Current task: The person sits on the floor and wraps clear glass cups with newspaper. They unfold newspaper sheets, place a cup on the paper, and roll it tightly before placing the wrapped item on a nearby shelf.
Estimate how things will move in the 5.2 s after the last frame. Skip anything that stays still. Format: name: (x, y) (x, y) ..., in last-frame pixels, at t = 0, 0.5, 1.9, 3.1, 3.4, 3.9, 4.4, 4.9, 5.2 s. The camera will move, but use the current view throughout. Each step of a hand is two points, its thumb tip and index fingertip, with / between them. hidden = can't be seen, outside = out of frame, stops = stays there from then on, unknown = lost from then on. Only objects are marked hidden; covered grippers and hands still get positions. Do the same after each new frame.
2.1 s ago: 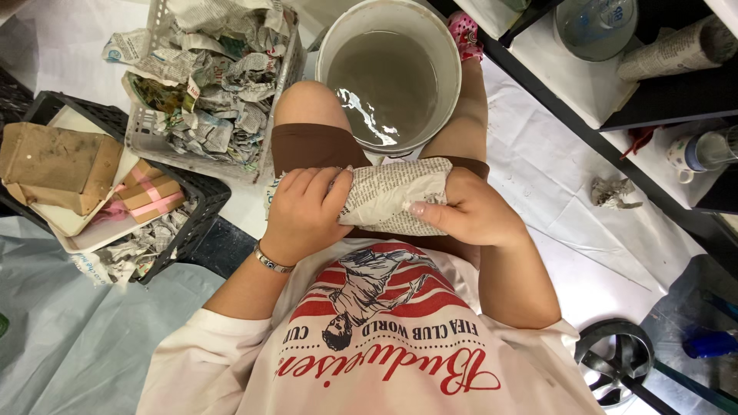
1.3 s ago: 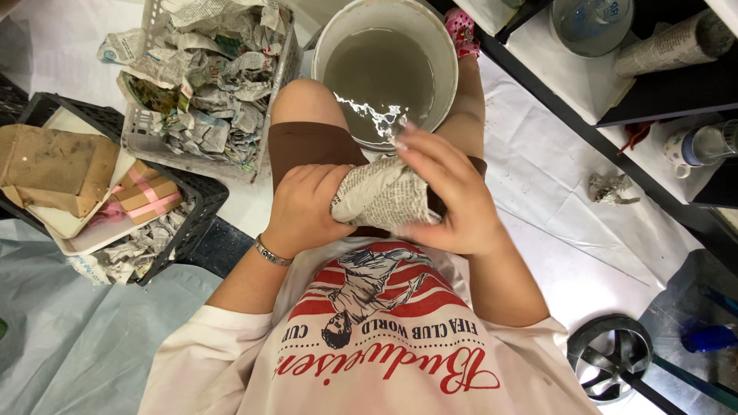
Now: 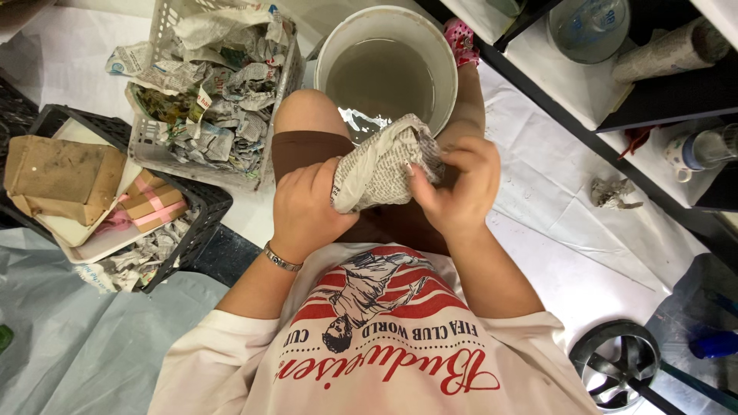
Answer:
newspaper-wrapped glass cup: (367, 175) (361, 180) (358, 178) (366, 178) (364, 176) (330, 190) (353, 132) (325, 180) (318, 169)
left hand: (353, 202)/(339, 159) (345, 197)/(339, 157) (339, 185)/(340, 155) (353, 201)/(346, 158) (351, 201)/(343, 156) (338, 204)/(352, 197) (327, 213)/(328, 149) (350, 209)/(311, 144) (342, 198)/(310, 137)
right hand: (416, 157)/(447, 148) (413, 173)/(404, 168) (411, 152)/(432, 172) (433, 163)/(433, 191) (426, 160)/(430, 185) (366, 232)/(335, 160) (334, 188)/(348, 130) (318, 208)/(320, 148) (368, 181)/(351, 128)

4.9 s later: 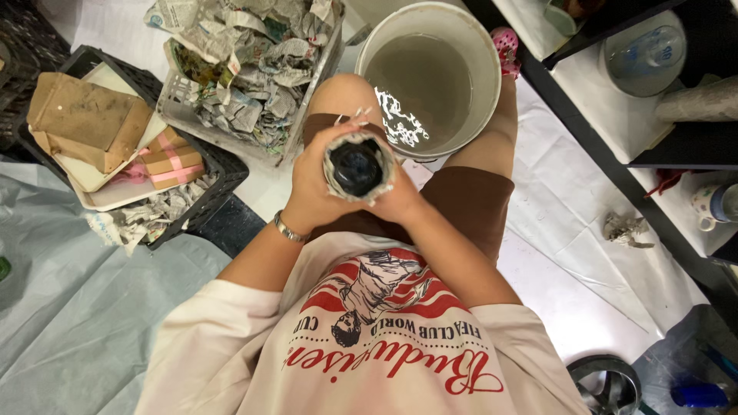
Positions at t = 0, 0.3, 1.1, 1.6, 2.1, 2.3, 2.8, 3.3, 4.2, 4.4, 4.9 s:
newspaper-wrapped glass cup: (356, 167) (354, 154) (358, 161) (365, 152) (368, 152) (373, 154) (380, 155) (366, 151) (363, 143) (365, 141) (360, 153)
left hand: (379, 199)/(352, 128) (373, 187)/(351, 122) (380, 187)/(367, 127) (382, 157)/(369, 120) (396, 171)/(354, 113) (391, 178)/(381, 127) (397, 173)/(387, 137) (390, 156)/(352, 112) (387, 153)/(312, 92) (380, 159)/(315, 92) (378, 184)/(355, 127)
right hand: (343, 195)/(355, 136) (404, 173)/(397, 118) (373, 180)/(353, 134) (361, 152)/(364, 139) (375, 135)/(369, 103) (380, 135)/(381, 88) (366, 206)/(351, 183) (354, 159)/(364, 95) (336, 168)/(347, 112) (347, 155)/(352, 134) (359, 147)/(362, 122)

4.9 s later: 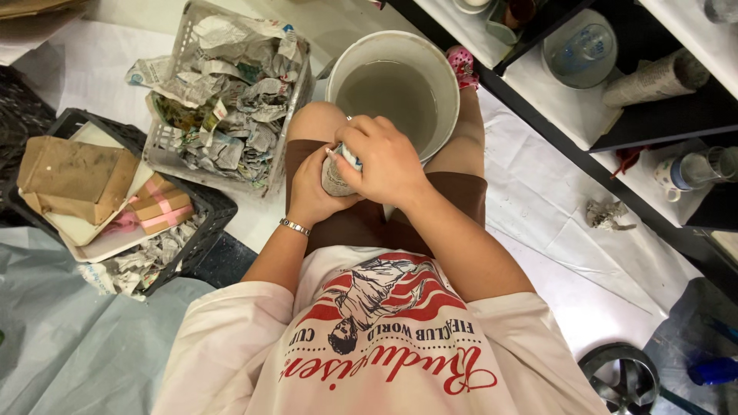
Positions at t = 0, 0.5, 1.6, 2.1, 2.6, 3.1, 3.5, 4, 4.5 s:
newspaper-wrapped glass cup: (341, 168) (373, 166) (494, 213) (510, 215) (524, 206) (619, 141) (609, 144) (605, 135) (612, 131)
left hand: (364, 195)/(336, 146) (357, 191)/(323, 139) (486, 245)/(492, 178) (488, 247)/(509, 185) (495, 232)/(509, 153) (329, 215)/(319, 189) (334, 224)/(330, 200) (341, 221)/(338, 199) (345, 211)/(344, 189)
right hand: (337, 160)/(338, 138) (422, 135)/(416, 131) (496, 198)/(470, 185) (478, 220)/(459, 210) (500, 183)/(501, 176) (573, 131)/(589, 137) (580, 122)/(611, 147) (566, 124)/(611, 142) (580, 127)/(606, 140)

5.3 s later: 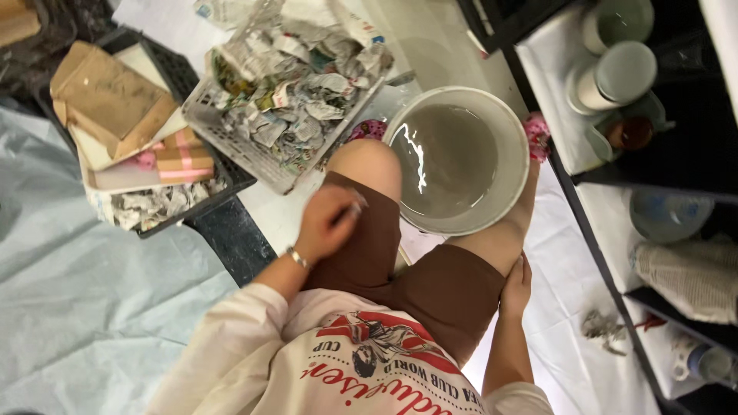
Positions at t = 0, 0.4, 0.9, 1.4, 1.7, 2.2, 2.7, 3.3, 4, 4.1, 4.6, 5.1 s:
printed newspaper sheet: hidden hidden hidden hidden hidden hidden hidden hidden (348, 61) (348, 61) (265, 56) (406, 164)
pile of crumpled newspaper scraps: (288, 90) (288, 90) (277, 68) (278, 67) (283, 75) (287, 86) (270, 86) (279, 89) (285, 91) (282, 86) (302, 77) (302, 77)
left hand: (353, 209)/(357, 204) (298, 149)/(293, 146) (311, 139)/(306, 125) (259, 127)/(248, 122) (295, 143)/(301, 138) (303, 123)/(298, 114) (286, 115)/(275, 100) (307, 138)/(316, 129) (295, 115)/(296, 108) (287, 105)/(288, 98) (239, 87)/(248, 77) (369, 227)/(378, 205)
right hand: (521, 261)/(519, 253) (499, 238)/(515, 236) (497, 231)/(513, 231) (498, 227)/(513, 229) (498, 227)/(512, 229) (500, 227)/(516, 231) (501, 228)/(515, 230) (504, 227)/(518, 229) (505, 226)/(519, 229) (504, 226)/(522, 226) (501, 216)/(521, 208) (417, 225)/(456, 172)

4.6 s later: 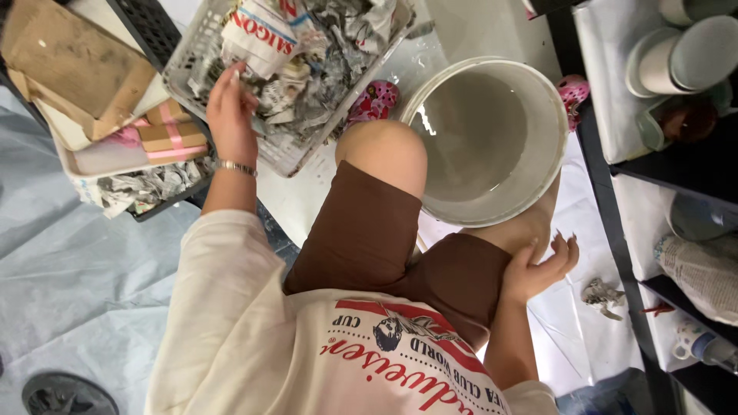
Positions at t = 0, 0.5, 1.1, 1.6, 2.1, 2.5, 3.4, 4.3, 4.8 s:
printed newspaper sheet: (263, 37) (448, 211) (455, 276) (465, 255) (470, 253) (475, 270) (472, 235) (479, 234) (470, 212)
left hand: (233, 81)/(242, 65) (406, 293)/(421, 280) (458, 289)/(491, 255) (470, 300)/(482, 251) (441, 278)/(453, 275) (451, 275)/(460, 263) (446, 262)/(439, 250) (435, 307)/(452, 306) (370, 273)/(375, 286)
right hand: (534, 240)/(559, 236) (468, 310)/(516, 242) (454, 323)/(502, 278) (507, 295)/(484, 266) (525, 312)/(555, 299) (457, 332)/(487, 316) (511, 301)/(535, 296) (528, 303)/(556, 276) (527, 287)/(547, 272)

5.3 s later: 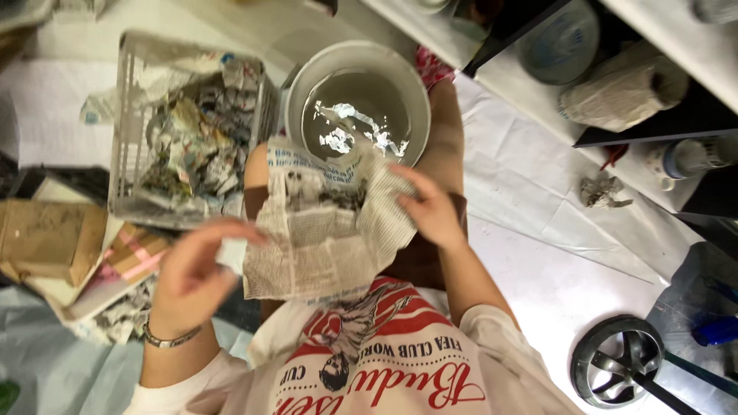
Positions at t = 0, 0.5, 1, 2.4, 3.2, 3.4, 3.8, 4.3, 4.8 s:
printed newspaper sheet: (329, 221) (332, 206) (361, 197) (313, 208) (312, 200) (312, 185) (332, 174) (351, 226) (321, 231)
tall clear ribbed glass cup: hidden hidden hidden hidden hidden hidden (462, 17) (480, 154) (354, 255)
left hand: (253, 274)/(263, 232) (301, 163)/(278, 83) (276, 152)/(266, 139) (265, 222)/(254, 213) (265, 207)/(254, 200) (271, 202)/(259, 192) (273, 192)/(265, 182) (280, 251)/(302, 234) (251, 220)/(247, 204)
right hand: (398, 198)/(393, 171) (405, 206)/(396, 171) (430, 150)/(435, 130) outside outside outside (452, 63)/(453, 58) (462, 196)/(479, 203) (392, 274)/(398, 267)

